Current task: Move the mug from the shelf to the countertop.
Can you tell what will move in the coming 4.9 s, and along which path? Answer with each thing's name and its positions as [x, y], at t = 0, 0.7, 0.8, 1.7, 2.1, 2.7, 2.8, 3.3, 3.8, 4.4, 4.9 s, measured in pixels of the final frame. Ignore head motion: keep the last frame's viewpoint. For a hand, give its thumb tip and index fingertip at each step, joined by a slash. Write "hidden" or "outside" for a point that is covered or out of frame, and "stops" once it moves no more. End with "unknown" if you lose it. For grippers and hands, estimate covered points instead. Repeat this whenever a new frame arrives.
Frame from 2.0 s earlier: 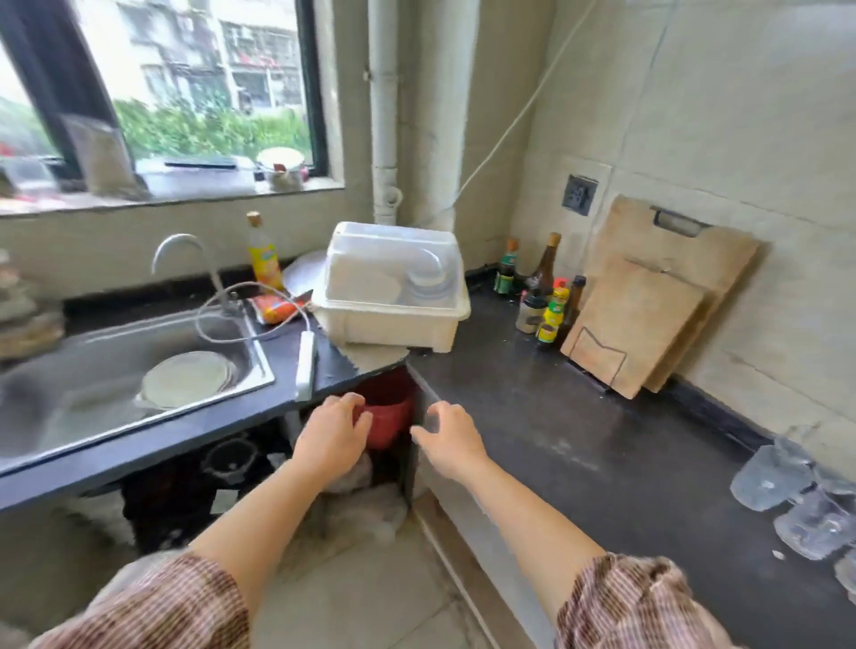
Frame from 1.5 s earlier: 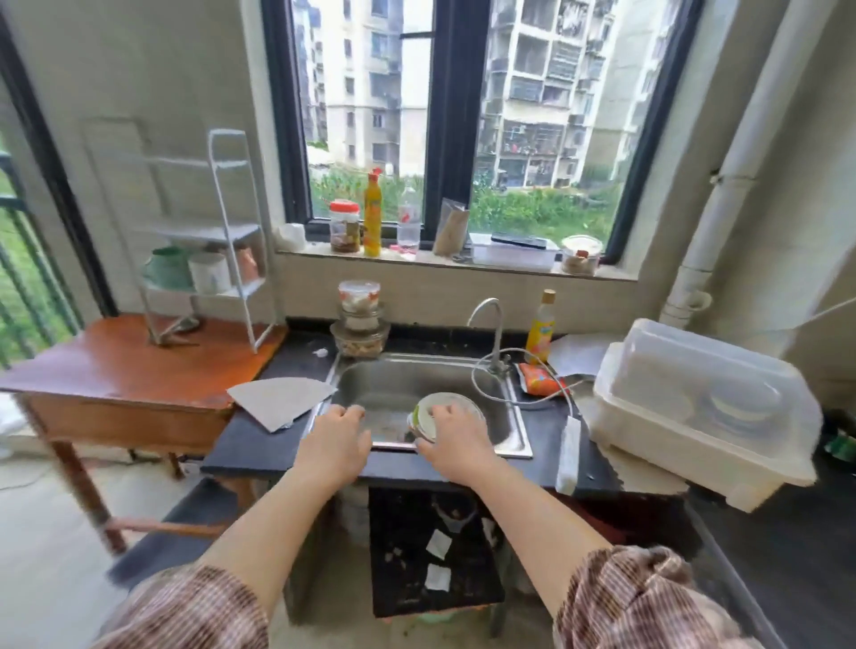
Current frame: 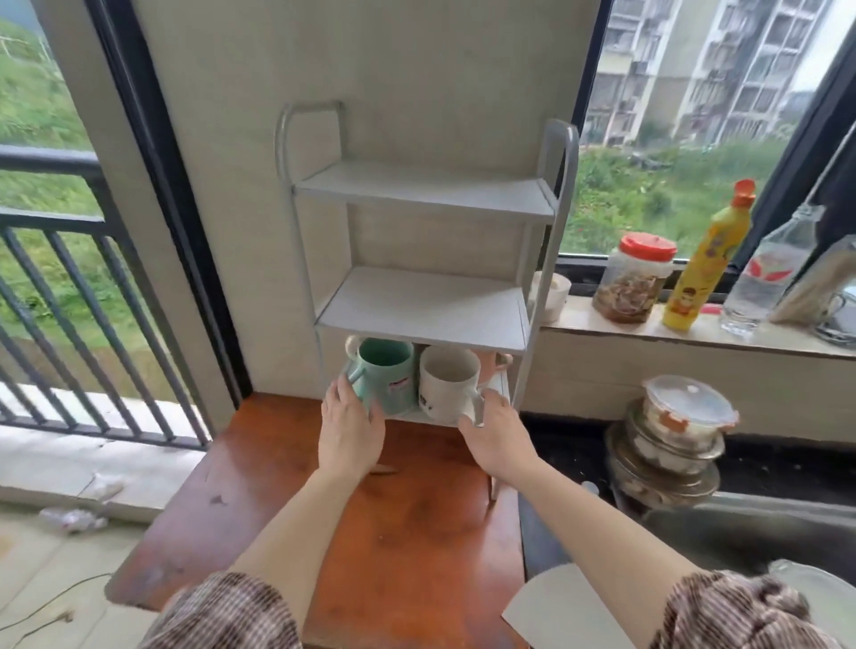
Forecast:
mint green mug: [385, 373] [386, 379] [385, 380] [576, 555] outside hidden hidden hidden hidden hidden hidden
white ceramic mug: [448, 383] [448, 383] [447, 384] [694, 573] outside hidden hidden hidden hidden hidden hidden
left hand: [372, 398]/[343, 371] [363, 372]/[368, 387] [363, 374]/[370, 387] [533, 522]/[545, 550] outside unknown
right hand: [462, 412]/[478, 391] [467, 390]/[457, 403] [465, 394]/[455, 406] [739, 595]/outside outside unknown

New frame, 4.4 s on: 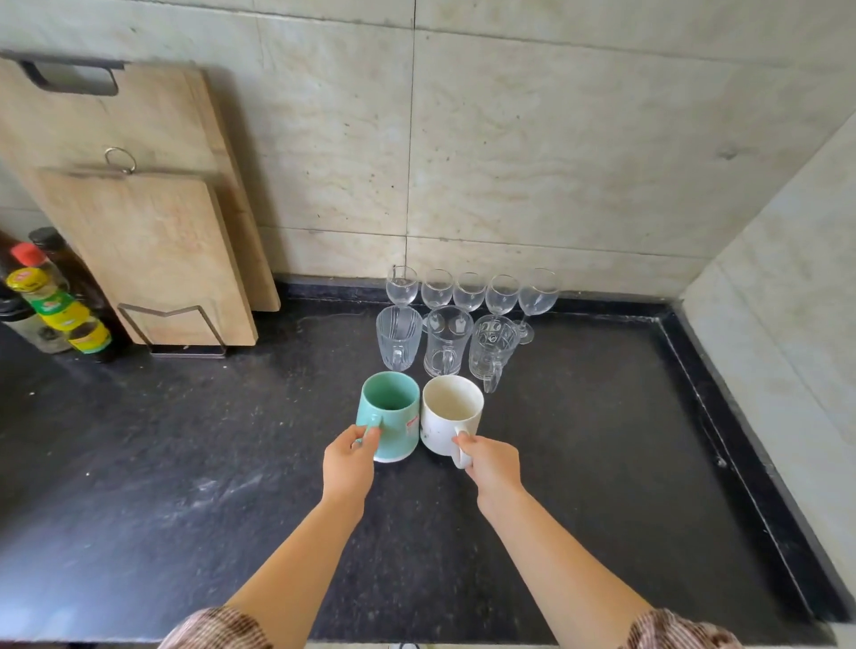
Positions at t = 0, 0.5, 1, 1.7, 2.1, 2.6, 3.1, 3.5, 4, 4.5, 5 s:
left hand: [375, 425]/[382, 443] [374, 440]/[379, 440] [379, 444]/[381, 447] [344, 472]/[339, 458] outside unknown
right hand: [454, 434]/[460, 441] [448, 455]/[450, 460] [455, 451]/[451, 459] [401, 463]/[408, 450] outside/[196, 614] unknown

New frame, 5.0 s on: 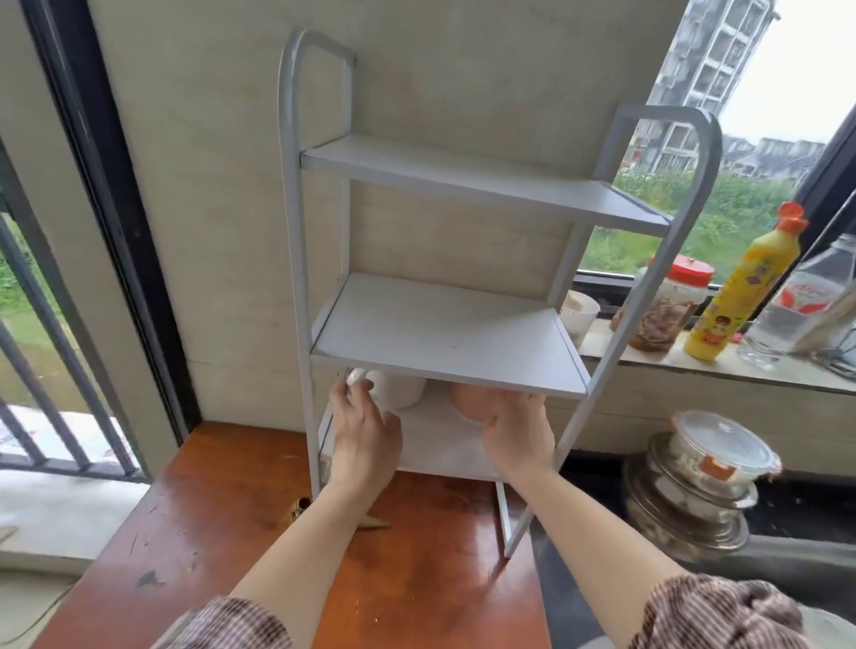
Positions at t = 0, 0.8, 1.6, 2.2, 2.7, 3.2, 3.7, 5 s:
white ceramic mug: [396, 389] [391, 398] [486, 520] outside hidden hidden hidden hidden
salmon pink mug: [475, 401] [486, 415] [576, 566] outside hidden hidden hidden hidden
left hand: [385, 411]/[371, 385] [400, 404]/[407, 435] [470, 547]/[487, 575] outside unknown
right hand: [506, 412]/[508, 395] [496, 412]/[488, 422] [622, 586]/[620, 637] unknown

